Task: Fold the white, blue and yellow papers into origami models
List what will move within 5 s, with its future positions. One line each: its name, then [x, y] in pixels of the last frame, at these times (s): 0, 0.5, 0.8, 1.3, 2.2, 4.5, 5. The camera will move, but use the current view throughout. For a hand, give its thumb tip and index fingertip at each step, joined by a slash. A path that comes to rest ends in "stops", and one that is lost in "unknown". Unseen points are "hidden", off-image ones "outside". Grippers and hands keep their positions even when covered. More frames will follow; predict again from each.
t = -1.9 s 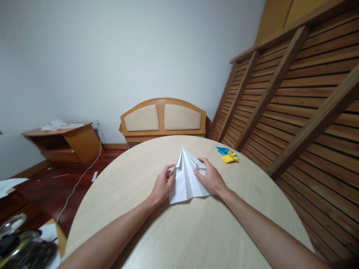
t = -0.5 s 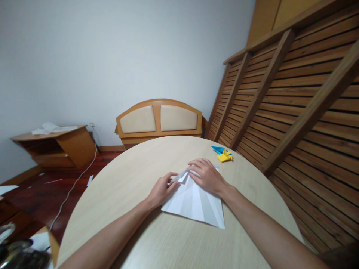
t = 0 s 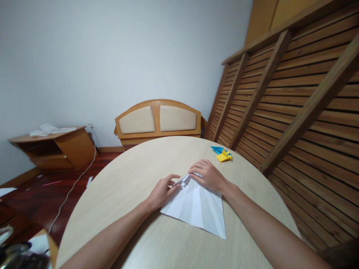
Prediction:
white origami paper: [196, 204] [199, 203] [197, 204] [191, 203] [188, 206] [177, 191] [177, 191]
left hand: [181, 185]/[181, 179] [182, 188]/[180, 188] [182, 183]/[177, 192] [177, 180]/[173, 188] [190, 203]/[186, 182] unknown
right hand: [190, 175]/[189, 175] [195, 166]/[194, 167] [194, 166]/[192, 166] [191, 171]/[194, 173] [191, 172]/[191, 173] [223, 161]/[228, 155] [219, 151]/[221, 153]

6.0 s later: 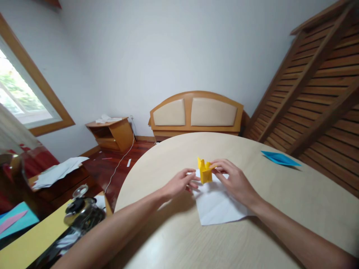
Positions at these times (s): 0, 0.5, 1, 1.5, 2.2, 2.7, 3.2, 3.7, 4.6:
yellow origami paper: [205, 172] [216, 179] [217, 183] [221, 188] [224, 186] [221, 190] [215, 182] [213, 181] [216, 187]
left hand: [196, 170]/[196, 172] [223, 184]/[218, 184] [225, 190]/[220, 186] [228, 196]/[220, 195] [224, 191]/[224, 193] [225, 193]/[221, 196] [223, 186]/[217, 189] [217, 181]/[216, 187] [220, 188]/[223, 193]
right hand: [215, 170]/[210, 169] [223, 182]/[222, 178] [222, 184]/[221, 179] [222, 196]/[221, 174] [226, 191]/[226, 178] [233, 180]/[233, 175] [217, 196]/[217, 184] [224, 190]/[223, 178] [224, 196]/[224, 193]

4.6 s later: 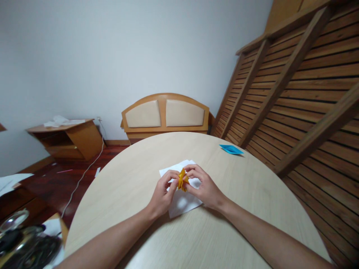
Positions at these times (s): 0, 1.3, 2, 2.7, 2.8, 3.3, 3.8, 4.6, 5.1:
yellow origami paper: [182, 180] [181, 178] [173, 171] [181, 179] [182, 179] [180, 176] [184, 182] [185, 178] [181, 175]
left hand: [179, 179]/[182, 183] [168, 172]/[170, 173] [179, 173]/[175, 170] [180, 175]/[178, 173] [180, 176]/[180, 174] [181, 177]/[181, 175] [182, 178]/[181, 173] [177, 174]/[182, 177] [183, 180]/[184, 179]
right hand: [182, 185]/[183, 183] [185, 183]/[182, 179] [184, 182]/[177, 176] [185, 179]/[178, 173] [187, 177]/[181, 169] [185, 179]/[181, 173] [188, 179]/[184, 175] [194, 174]/[190, 175] [185, 180]/[184, 177]

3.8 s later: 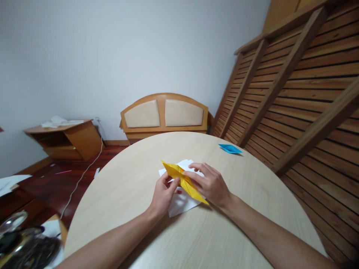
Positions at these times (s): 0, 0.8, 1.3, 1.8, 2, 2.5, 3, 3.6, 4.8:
yellow origami paper: [183, 181] [185, 177] [180, 174] [187, 181] [185, 183] [190, 186] [183, 179] [183, 176] [182, 172]
left hand: [181, 177]/[181, 172] [177, 174]/[182, 177] [183, 179]/[184, 178] [181, 177]/[180, 173] [184, 179]/[179, 171] [185, 180]/[186, 179] [178, 171]/[177, 175] [178, 173]/[180, 174] [179, 174]/[182, 175]
right hand: [188, 178]/[183, 174] [194, 173]/[189, 174] [185, 179]/[183, 176] [186, 173]/[183, 177] [183, 182]/[183, 182] [187, 173]/[188, 175] [189, 180]/[185, 169] [192, 171]/[186, 166] [186, 179]/[184, 173]

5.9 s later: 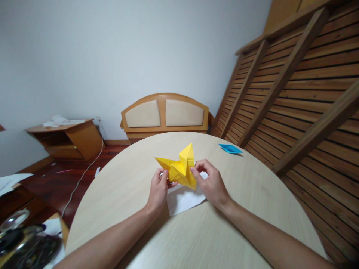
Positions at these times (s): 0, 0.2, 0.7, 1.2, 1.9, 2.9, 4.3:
yellow origami paper: [181, 168] [184, 167] [190, 159] [198, 180] [193, 174] [189, 152] [184, 185]
left hand: [171, 169]/[169, 172] [168, 168]/[168, 168] [159, 163]/[171, 163] [182, 178]/[189, 174] [174, 171]/[176, 160] [161, 160]/[162, 157] [182, 187]/[182, 174]
right hand: [191, 168]/[194, 172] [198, 162]/[200, 167] [207, 156]/[208, 154] [208, 156]/[204, 156] [208, 154]/[206, 154] [218, 161]/[217, 160] [185, 192]/[183, 176]

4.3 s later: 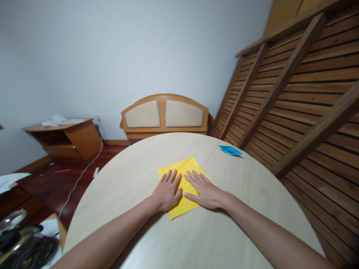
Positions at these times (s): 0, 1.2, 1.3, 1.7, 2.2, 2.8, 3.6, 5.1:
blue origami paper: [230, 151] [175, 167] [172, 176] [181, 181] [180, 183] [181, 184] [182, 184] [179, 183]
left hand: [182, 189]/[182, 175] [178, 172]/[175, 164] [178, 172]/[176, 166] [182, 177]/[181, 170] [181, 177]/[181, 170] [182, 177]/[181, 171] [181, 180]/[182, 173] [177, 184]/[181, 180]
right hand: [185, 194]/[183, 177] [185, 171]/[179, 170] [183, 179]/[177, 180] [186, 184]/[185, 181] [186, 184]/[183, 181] [186, 186]/[183, 182] [184, 187]/[185, 184] [188, 179]/[186, 182]

